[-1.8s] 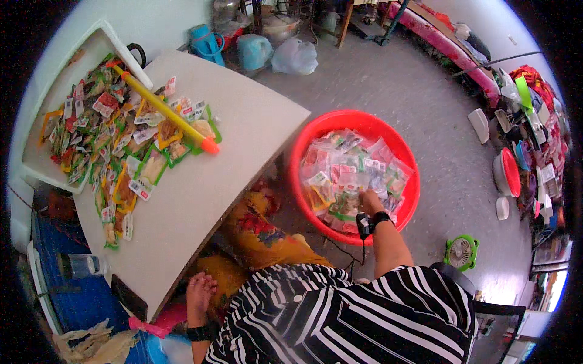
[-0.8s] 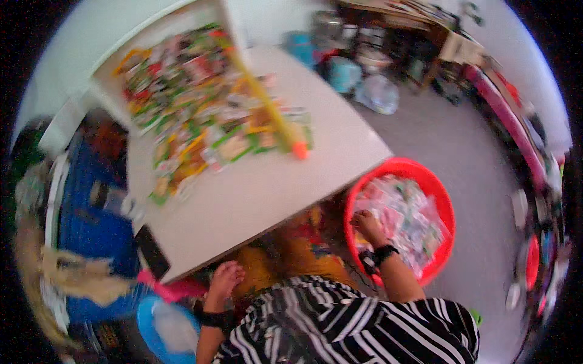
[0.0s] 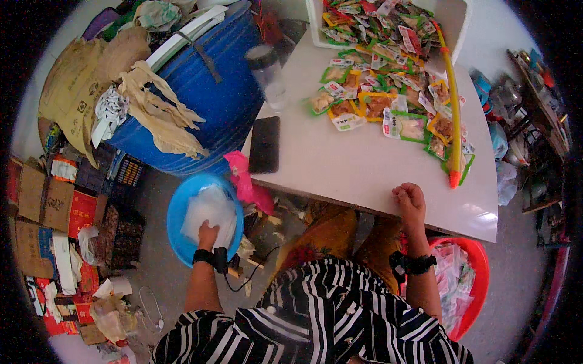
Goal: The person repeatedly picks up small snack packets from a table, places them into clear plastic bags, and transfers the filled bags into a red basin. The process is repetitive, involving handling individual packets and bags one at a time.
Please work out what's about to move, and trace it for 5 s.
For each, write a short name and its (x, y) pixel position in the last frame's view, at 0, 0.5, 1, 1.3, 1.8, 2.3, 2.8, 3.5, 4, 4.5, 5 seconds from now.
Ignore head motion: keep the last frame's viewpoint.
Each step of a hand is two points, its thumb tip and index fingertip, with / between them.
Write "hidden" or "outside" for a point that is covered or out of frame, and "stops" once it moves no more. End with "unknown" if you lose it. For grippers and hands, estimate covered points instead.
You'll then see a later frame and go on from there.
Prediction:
clear plastic bag: hidden hidden hidden (208, 214) (226, 182) (350, 165) (359, 157) (354, 157) (354, 158) (356, 160) (359, 161)
small green snack packet: (436, 147) (436, 147) (436, 147) (436, 147) (436, 147) (436, 147) (436, 147) (412, 165) (392, 176) (393, 184) (393, 183)
left hand: (217, 225)/(208, 220) (222, 235)/(218, 232) (211, 233)/(211, 232) (207, 231)/(205, 232) (234, 174)/(232, 172) (364, 174)/(362, 170) (358, 182)/(358, 167) (358, 178)/(358, 165) (362, 180)/(362, 167) (365, 181)/(365, 171) (368, 179)/(365, 176)
right hand: (402, 192)/(402, 187) (400, 191)/(401, 188) (396, 192)/(396, 190) (394, 191)/(394, 189) (390, 188)/(391, 185) (367, 171)/(370, 168) (386, 163)/(387, 160) (390, 183)/(391, 179) (409, 183)/(417, 177) (412, 179)/(413, 180) (412, 185)/(413, 183)

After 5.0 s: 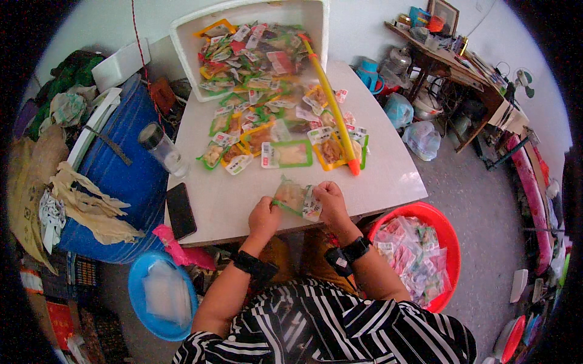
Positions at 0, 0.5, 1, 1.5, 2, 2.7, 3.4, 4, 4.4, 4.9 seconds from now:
small green snack packet: (297, 198) (296, 205) (287, 202) (266, 191) (269, 192) (269, 192) (269, 192) (266, 190) stops
small green snack packet: (214, 154) (214, 154) (214, 154) (214, 154) (214, 154) (212, 155) (295, 227) (320, 214) (309, 208) (272, 199)
left hand: (274, 204)/(272, 203) (276, 204)/(273, 206) (281, 210)/(280, 209) (288, 213)/(288, 209) (223, 168)/(214, 156) (214, 164)/(207, 153) (273, 225)/(278, 214) (280, 216)/(276, 215) (282, 210)/(278, 211) (285, 217)/(282, 216)
right hand: (316, 191)/(317, 190) (309, 194)/(312, 192) (306, 205)/(307, 205) (289, 206)/(289, 204) (307, 199)/(307, 194) (307, 205)/(308, 196) (315, 216)/(309, 215) (338, 213)/(331, 209) (324, 206)/(320, 205) (286, 217)/(284, 213)

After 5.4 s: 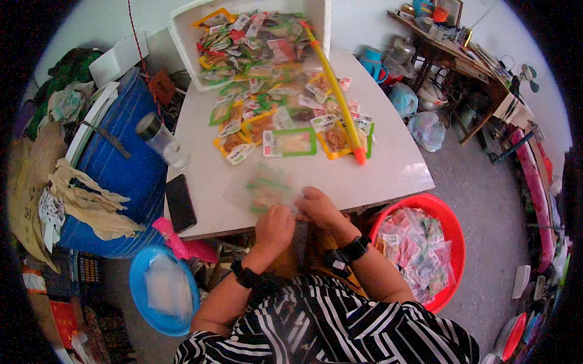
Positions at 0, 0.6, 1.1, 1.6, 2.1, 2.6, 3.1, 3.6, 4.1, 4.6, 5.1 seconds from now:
clear plastic bag: (262, 191) (259, 189) (273, 183) (294, 220) (385, 221) (399, 246) (402, 232) (402, 232) hidden hidden hidden
small green snack packet: (266, 197) (255, 191) hidden hidden hidden hidden hidden hidden hidden hidden hidden
left hand: (290, 214)/(287, 213) (288, 225)/(287, 213) (247, 177)/(249, 174) (266, 213)/(271, 209) (268, 247)/(269, 242) (267, 246)/(267, 240) (267, 244)/(267, 239) (246, 250)/(247, 248) (170, 278)/(161, 274) (174, 292)/(174, 294) (151, 278)/(153, 280)
right hand: (297, 201)/(297, 203) (306, 199)/(305, 196) (319, 191)/(318, 186) (317, 219)/(314, 215) (397, 224)/(394, 221) (409, 252)/(407, 252) (447, 243)/(448, 241) (347, 228)/(344, 225) (320, 198)/(319, 192) stops

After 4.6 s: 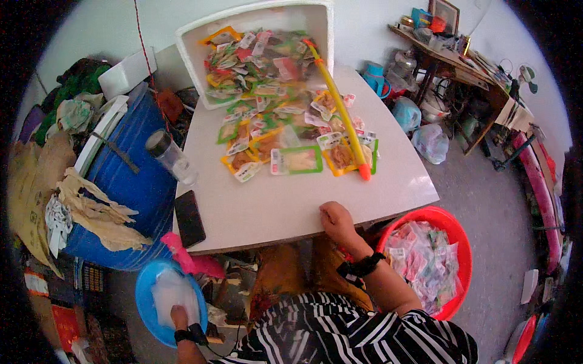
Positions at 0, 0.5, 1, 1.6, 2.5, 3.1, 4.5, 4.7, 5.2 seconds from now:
clear plastic bag: (175, 291) (176, 294) (254, 218) (265, 209) (263, 204) (262, 204) (259, 204) (258, 204) (252, 205)
green-edged packet with pale snack: (296, 160) (296, 160) (296, 160) (296, 160) (296, 160) (296, 160) (296, 160) (297, 160) (292, 183)
left hand: (180, 305)/(180, 308) (157, 291)/(159, 293) (237, 203)/(239, 205) (266, 213)/(263, 206) (291, 209)/(287, 208) (286, 206)/(284, 210) (277, 213)/(272, 210) (279, 217)/(273, 208) (271, 214)/(267, 207)
right hand: (323, 215)/(323, 210) (324, 214)/(323, 209) (303, 211)/(303, 203) (296, 195)/(297, 191) (294, 201)/(291, 204) (294, 204)/(293, 201) (293, 201)/(292, 194) (294, 173)/(296, 163) (291, 204)/(296, 188)

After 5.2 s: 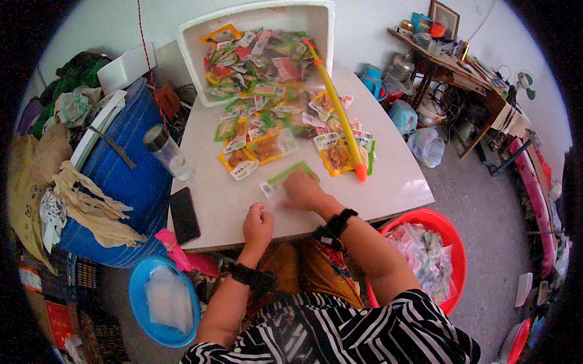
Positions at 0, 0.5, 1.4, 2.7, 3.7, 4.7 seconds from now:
clear plastic bag: (248, 203) (231, 195) (255, 205) (258, 207) (259, 205) (259, 211)
green-edged packet with pale snack: (288, 182) (302, 211) (337, 193) (311, 214) (308, 216) (294, 213)
left hand: (266, 213)/(262, 206) (235, 203)/(231, 196) (277, 219)/(273, 216) (290, 219)/(291, 207) (284, 218)/(282, 215) (285, 229)/(282, 229)
right hand: (286, 203)/(292, 187) (304, 237)/(304, 213) (344, 205)/(343, 194) (332, 215)/(326, 213) (324, 221)/(318, 214) (311, 222)/(306, 219)

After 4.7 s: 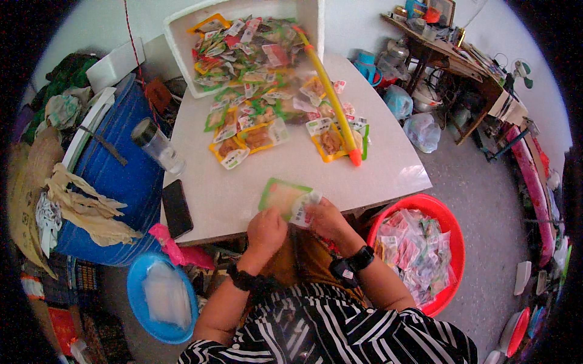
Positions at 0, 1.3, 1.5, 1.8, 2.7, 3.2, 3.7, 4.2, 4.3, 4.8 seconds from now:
green-edged packet with pale snack: (289, 201) (264, 196) (262, 196) (263, 193) (252, 198) stops
green-edged packet with pale snack: (361, 138) (361, 138) (361, 138) (361, 138) (361, 134) (367, 136) (329, 172) (316, 209) (317, 219) (322, 219)
left hand: (280, 218)/(277, 218) (276, 194)/(272, 194) (280, 194)/(276, 195) (270, 210)/(267, 209) (274, 223)/(271, 213) (274, 220)/(269, 219) (301, 217)/(298, 199) (300, 224)/(303, 212) (298, 224)/(302, 215) (280, 221)/(274, 208)
right hand: (307, 210)/(302, 206) (292, 203)/(294, 201) (289, 204)/(289, 203) (287, 203)/(288, 204) (361, 143)/(365, 137) (374, 145)/(380, 136) (347, 179)/(352, 163) (344, 200)/(348, 183) (344, 211)/(340, 200) (343, 220)/(336, 212)

